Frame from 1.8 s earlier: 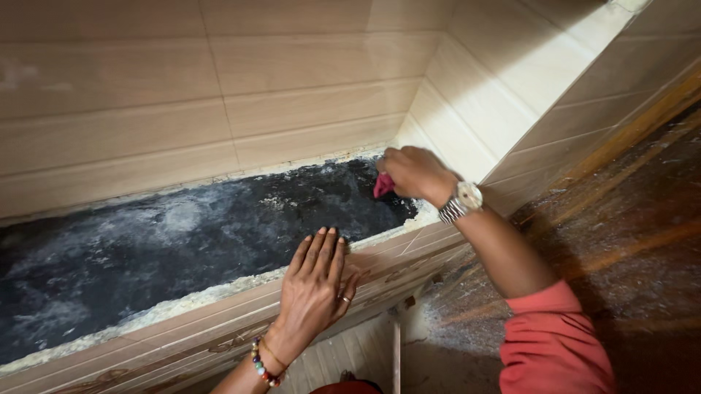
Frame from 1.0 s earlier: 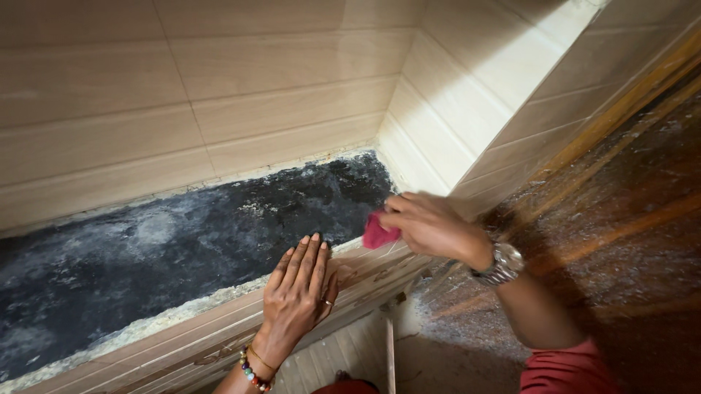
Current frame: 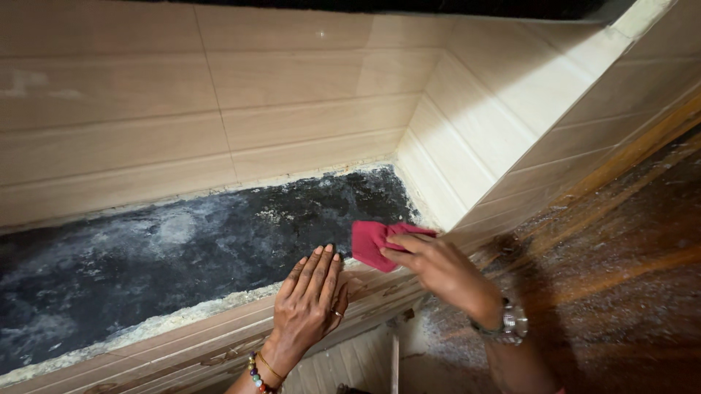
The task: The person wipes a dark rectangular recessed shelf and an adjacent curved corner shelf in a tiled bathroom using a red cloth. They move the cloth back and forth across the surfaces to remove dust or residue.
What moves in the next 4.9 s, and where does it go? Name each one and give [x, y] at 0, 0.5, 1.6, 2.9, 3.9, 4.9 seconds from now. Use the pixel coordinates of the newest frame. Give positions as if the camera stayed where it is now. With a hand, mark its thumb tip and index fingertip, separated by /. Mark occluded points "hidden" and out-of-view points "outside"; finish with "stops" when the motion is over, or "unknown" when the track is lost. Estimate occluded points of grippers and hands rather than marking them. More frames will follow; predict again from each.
red cloth: [378, 243] [366, 211] [376, 210] [388, 262] [241, 201] [377, 213]
right hand: [428, 258]/[386, 248] [397, 219]/[383, 212] [406, 225]/[395, 225] [406, 260]/[390, 255] [266, 201]/[237, 196] [399, 226]/[390, 221]

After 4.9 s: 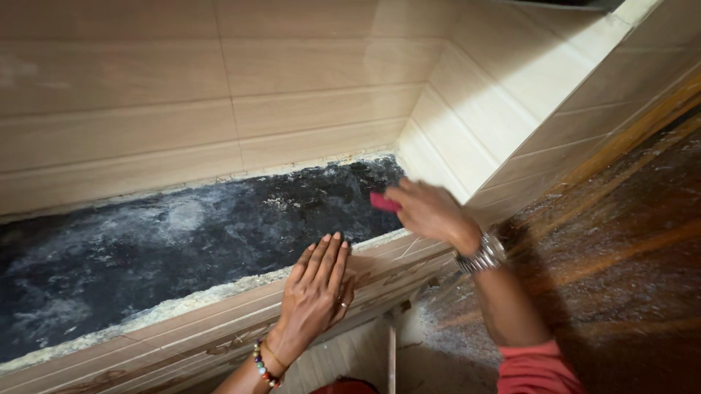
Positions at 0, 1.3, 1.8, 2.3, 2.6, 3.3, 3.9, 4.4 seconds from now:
red cloth: [384, 201] [346, 244] [373, 215] [389, 210] [362, 252] [221, 201] [366, 160] [405, 251]
left hand: [348, 276]/[342, 242] [349, 364]/[344, 358] [347, 363]/[342, 357] [342, 349]/[339, 332] [317, 290]/[301, 264] [314, 278]/[290, 239] [311, 276]/[288, 237] [310, 273]/[289, 235]
right hand: [406, 214]/[397, 210] [374, 247]/[353, 242] [397, 222]/[379, 213] [407, 223]/[390, 213] [396, 244]/[368, 245] [251, 201]/[218, 203] [370, 161]/[370, 161] [428, 250]/[415, 252]

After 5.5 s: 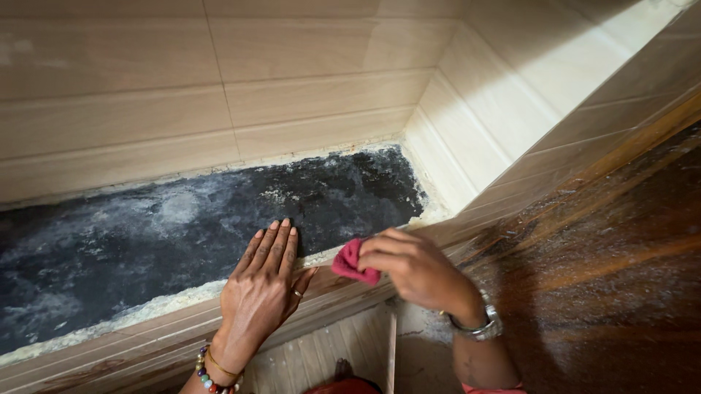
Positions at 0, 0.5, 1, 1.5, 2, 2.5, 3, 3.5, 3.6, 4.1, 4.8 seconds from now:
red cloth: [355, 262] [338, 219] [323, 216] [284, 238] [254, 260] [397, 199] [366, 183] [374, 152] [350, 147] [260, 173] [398, 202]
left hand: [313, 268]/[290, 228] [311, 267]/[288, 228] [263, 289]/[220, 235] [260, 295]/[211, 240] [256, 295]/[213, 241] [261, 296]/[210, 243] [305, 290]/[274, 229] [300, 281]/[278, 229] stops
right hand: [377, 248]/[354, 260] [367, 227]/[339, 220] [362, 227]/[327, 216] [319, 240]/[275, 237] [285, 264]/[241, 270] [421, 222]/[394, 207] [389, 211]/[352, 196] [386, 161]/[380, 159] [357, 166]/[344, 163] [279, 176]/[264, 173] [421, 219]/[408, 213]

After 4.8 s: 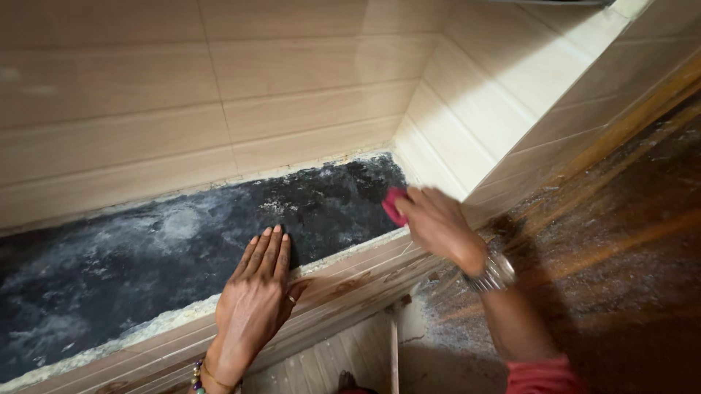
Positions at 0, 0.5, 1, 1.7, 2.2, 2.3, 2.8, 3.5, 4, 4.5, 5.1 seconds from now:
red cloth: [394, 205] [379, 242] [418, 205] [412, 185] [388, 140] [386, 149] [360, 153] [339, 175] [311, 201] [285, 172] [226, 197]
left hand: [308, 284]/[285, 231] [309, 281]/[284, 232] [312, 281]/[285, 234] [319, 286]/[288, 235] [283, 303]/[259, 243] [261, 307]/[237, 244] [223, 310]/[209, 246] [243, 313]/[223, 242] [241, 315]/[220, 249] [238, 306]/[215, 251] [235, 309]/[212, 255]
right hand: [418, 219]/[404, 215] [413, 243]/[386, 237] [441, 245]/[412, 215] [434, 213]/[410, 189] [408, 156]/[402, 151] [400, 157]/[390, 151] [372, 159]/[359, 144] [336, 171]/[328, 157] [312, 201]/[302, 189] [286, 170]/[282, 160] [219, 202]/[218, 193]

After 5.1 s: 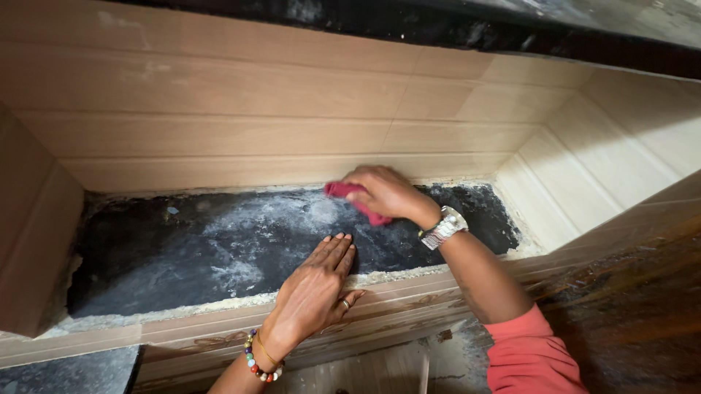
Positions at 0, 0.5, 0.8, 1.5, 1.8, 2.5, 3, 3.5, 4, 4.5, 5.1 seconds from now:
red cloth: [353, 197] [446, 189] [462, 196] [453, 224] [384, 243] [385, 250] [409, 258] [460, 220] [465, 200] [451, 208] [485, 190]
left hand: [360, 293]/[348, 243] [357, 294]/[348, 242] [359, 292]/[349, 244] [305, 266]/[291, 221] [344, 292]/[311, 218] [331, 291]/[315, 220] [331, 294]/[317, 224] [337, 288]/[320, 221] [333, 295]/[318, 226] stops
right hand: [348, 200]/[345, 192] [448, 192]/[441, 182] [463, 193]/[458, 178] [452, 226]/[443, 210] [388, 243]/[382, 233] [406, 265]/[396, 253] [437, 260]/[426, 256] [481, 217]/[464, 214] [466, 189]/[458, 182] [456, 202]/[449, 187] [485, 196]/[480, 178]

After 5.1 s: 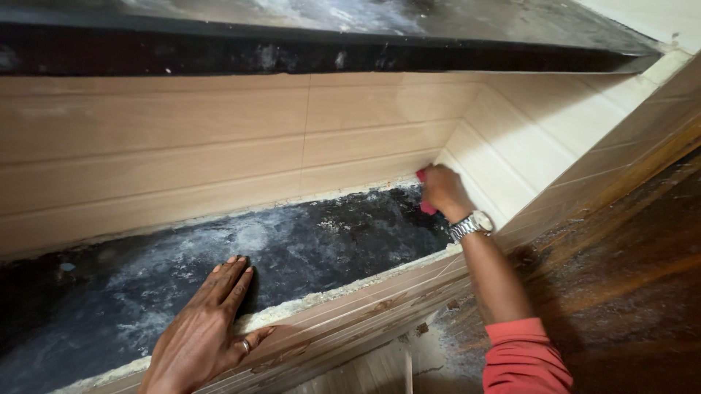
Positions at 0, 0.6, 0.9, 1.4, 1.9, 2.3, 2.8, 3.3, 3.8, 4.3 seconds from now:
red cloth: [424, 189] [369, 205] [353, 218] [331, 214] [329, 219] [338, 236] [316, 251] [404, 241] [422, 250] [460, 213]
left hand: [272, 330]/[248, 261] [270, 331]/[247, 261] [270, 331]/[246, 263] [270, 330]/[246, 263] [277, 330]/[245, 266] [280, 327]/[246, 262] [279, 329]/[246, 261] [279, 325]/[244, 260] [268, 334]/[244, 259] [272, 345]/[242, 262]
right hand: [424, 195]/[418, 178] [369, 196]/[365, 186] [352, 211]/[347, 199] [329, 209]/[326, 201] [324, 216]/[316, 204] [348, 234]/[329, 228] [335, 259]/[321, 249] [420, 254]/[412, 234] [424, 258]/[419, 239] [475, 231]/[465, 206]

